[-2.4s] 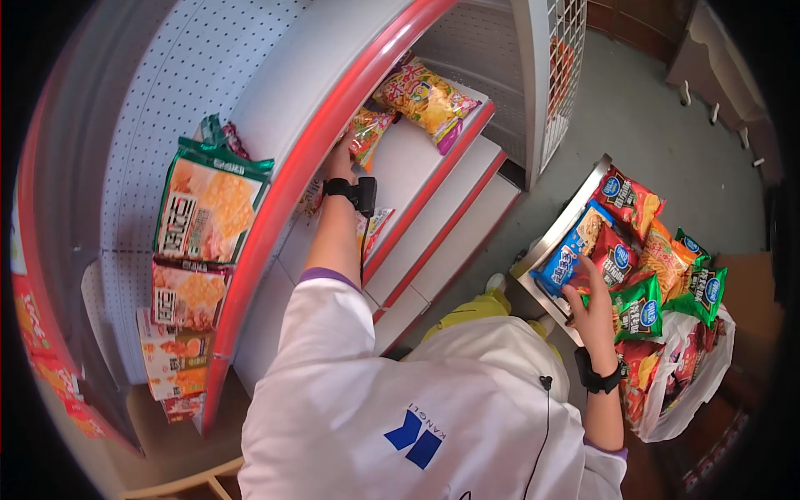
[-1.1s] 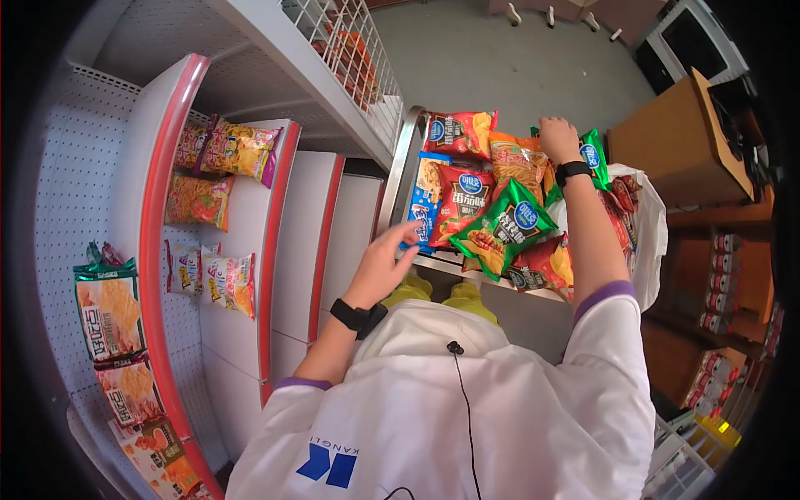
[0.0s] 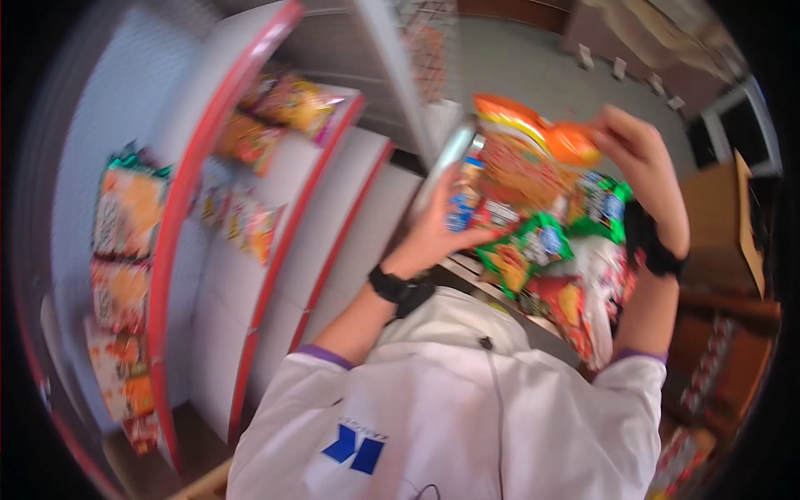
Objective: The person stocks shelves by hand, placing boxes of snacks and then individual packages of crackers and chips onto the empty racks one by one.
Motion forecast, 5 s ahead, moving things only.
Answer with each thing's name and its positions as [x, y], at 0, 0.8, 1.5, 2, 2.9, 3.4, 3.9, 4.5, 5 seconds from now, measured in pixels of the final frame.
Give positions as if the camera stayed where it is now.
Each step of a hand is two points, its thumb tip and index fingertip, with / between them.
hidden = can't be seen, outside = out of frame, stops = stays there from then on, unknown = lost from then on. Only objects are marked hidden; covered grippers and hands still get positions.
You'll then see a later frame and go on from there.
orange snack bag: [528, 156] [295, 160] [290, 148] [294, 142] [296, 150] stops
white and pink snack bag: [209, 200] [209, 200] [209, 200] [209, 200] [209, 200] [209, 200] [209, 200] [237, 197] [248, 199]
left hand: [487, 238]/[455, 162] [316, 175]/[297, 165] [290, 153]/[284, 151] [296, 149]/[288, 150] [460, 292]/[458, 278] [277, 272]/[262, 276] [234, 221]/[235, 234] [234, 193]/[241, 192] [239, 193]/[248, 192]
right hand: [595, 136]/[601, 138] [483, 188]/[478, 173] [506, 248]/[503, 232] [494, 248]/[490, 233] [515, 324]/[509, 315] [515, 326]/[511, 317] [464, 329]/[462, 321] [418, 324]/[417, 316] [425, 321]/[424, 312]

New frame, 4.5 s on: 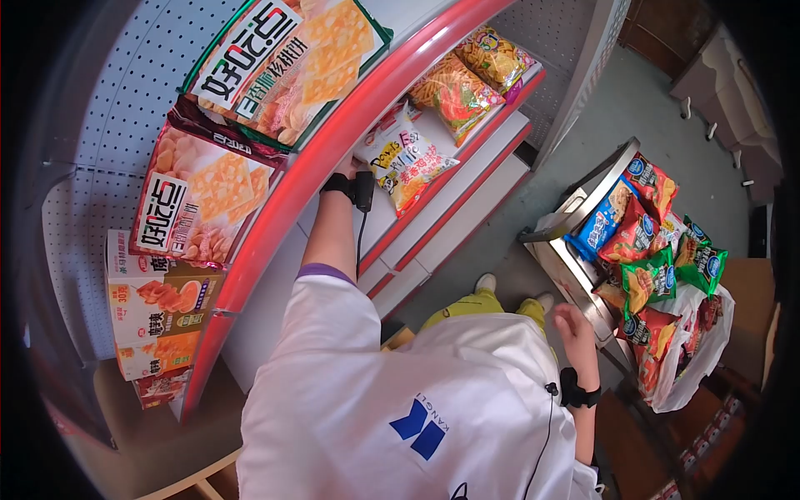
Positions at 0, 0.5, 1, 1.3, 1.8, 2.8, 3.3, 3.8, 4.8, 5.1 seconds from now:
white and pink snack bag: [409, 165] [409, 165] [409, 165] [407, 164] [408, 139] [402, 142] [396, 140] [400, 143] stops
white and pink snack bag: [382, 126] [388, 133] [392, 106] stops
left hand: [353, 123]/[357, 125] [356, 125]/[364, 127] [364, 139]/[355, 145] [384, 153]/[373, 143] [399, 140]/[360, 124] [359, 137]/[361, 139] [358, 128]/[362, 126] [362, 136]/[364, 132] [380, 153]/[370, 144] [377, 156]/[369, 145]
right hand: [560, 319]/[558, 310] [563, 317]/[563, 307] [569, 313]/[569, 305] [571, 306]/[570, 297] [566, 302]/[566, 294] [563, 303]/[563, 296] [562, 304]/[562, 297] [560, 300]/[561, 293] [564, 318]/[564, 310] [566, 313]/[567, 306]

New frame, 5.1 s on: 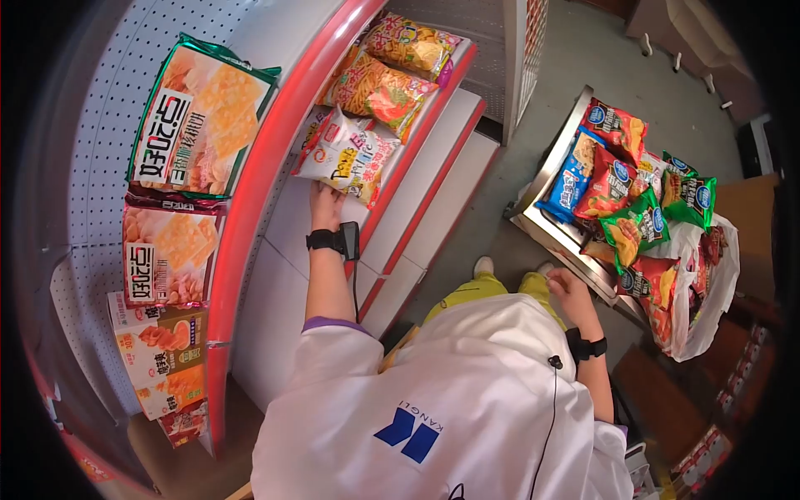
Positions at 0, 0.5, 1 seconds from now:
left hand: [331, 177]/[323, 168] [329, 172]/[322, 168] [340, 229]/[321, 227]
right hand: [553, 284]/[553, 276] [555, 271]/[556, 264] [712, 231]/[710, 226]

